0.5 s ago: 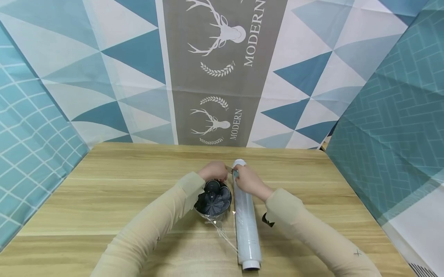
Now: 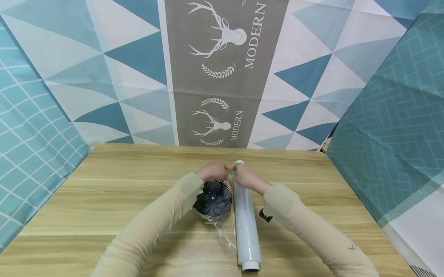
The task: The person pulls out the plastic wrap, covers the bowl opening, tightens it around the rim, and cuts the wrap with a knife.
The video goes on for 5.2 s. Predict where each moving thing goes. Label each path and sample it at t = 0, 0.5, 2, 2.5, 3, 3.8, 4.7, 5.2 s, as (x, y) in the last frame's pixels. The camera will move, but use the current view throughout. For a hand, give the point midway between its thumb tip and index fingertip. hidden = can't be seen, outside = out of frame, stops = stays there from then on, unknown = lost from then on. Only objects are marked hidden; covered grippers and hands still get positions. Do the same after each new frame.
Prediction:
folding knife with mint handle: (234, 173) (237, 178) (237, 179) (238, 185) (239, 191) (241, 200) (241, 217) (243, 225)
left hand: (220, 179) (219, 179) (224, 170) stops
right hand: (232, 175) (234, 180) (232, 181) (233, 187) (235, 193) (237, 202) (237, 220) (238, 227)

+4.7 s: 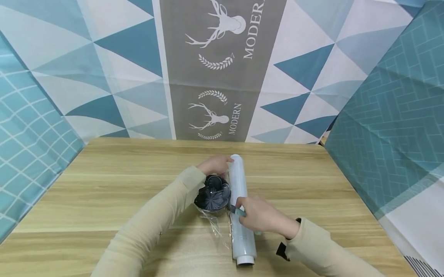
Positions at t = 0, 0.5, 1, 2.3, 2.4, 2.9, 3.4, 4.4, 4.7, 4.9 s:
folding knife with mint handle: (240, 213) (242, 221) (239, 218) (243, 244) (244, 244) (246, 254) (246, 262) (241, 261) (244, 265) (244, 266)
right hand: (236, 216) (237, 223) (231, 218) (237, 245) (238, 247) (240, 257) (241, 266) (235, 266) (236, 272) (237, 273)

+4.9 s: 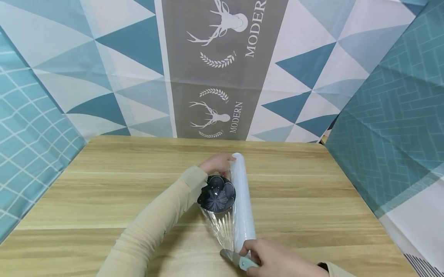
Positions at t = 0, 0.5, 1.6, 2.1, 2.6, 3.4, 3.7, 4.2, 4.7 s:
folding knife with mint handle: (246, 263) (246, 266) hidden (251, 268) (259, 236) (269, 206) (275, 203) (274, 203) (272, 201)
left hand: (227, 164) (227, 164) (227, 164) (228, 163) (229, 160) (221, 163) (224, 172) (226, 178) (227, 180)
right hand: (238, 271) (240, 272) outside (248, 271) (251, 235) (262, 203) (269, 201) (271, 205) (274, 203)

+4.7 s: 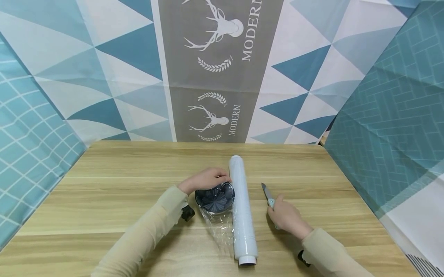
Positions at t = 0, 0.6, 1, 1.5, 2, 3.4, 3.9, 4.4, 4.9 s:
dark flower-patterned bowl: (215, 196) (215, 196) (213, 198) (211, 198) (210, 198) (204, 194) stops
clear plastic wrap sheet: (219, 213) (219, 213) (217, 215) (216, 215) (216, 214) (207, 198) stops
left hand: (226, 182) (226, 181) (222, 185) (221, 182) (217, 179) (194, 178) (190, 175) (183, 178) (187, 181)
right hand: (273, 204) (268, 215) (267, 214) (250, 191) (220, 184) (213, 189) stops

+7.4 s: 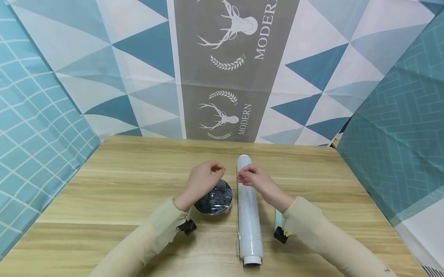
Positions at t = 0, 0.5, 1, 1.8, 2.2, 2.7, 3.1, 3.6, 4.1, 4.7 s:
folding knife with mint handle: (279, 218) (279, 218) (279, 218) (281, 208) (281, 207) (280, 195) (273, 187) (267, 184) (265, 181) (260, 177)
left hand: (220, 171) (230, 174) (243, 181) (250, 188) (251, 187) (257, 181) (253, 177) (242, 177) (238, 173) (237, 169)
right hand: (236, 174) (252, 185) (265, 198) (273, 214) (274, 212) (268, 199) (261, 193) (255, 188) (249, 183) (248, 178)

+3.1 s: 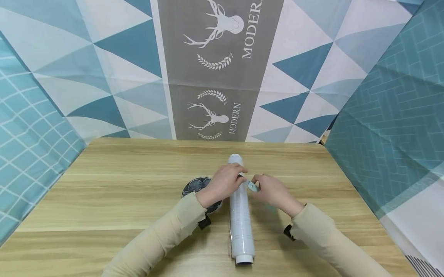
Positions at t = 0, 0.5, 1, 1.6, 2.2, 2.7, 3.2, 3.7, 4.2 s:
folding knife with mint handle: (253, 187) (245, 182) (241, 179) (239, 175) (238, 171) (235, 171) (233, 171) (233, 170) (234, 174)
left hand: (243, 176) (231, 177) (228, 172) (226, 169) (223, 162) (223, 162) (224, 164) (226, 168) (227, 170)
right hand: (251, 192) (244, 187) (239, 183) (238, 178) (235, 173) (233, 172) (233, 168) stops

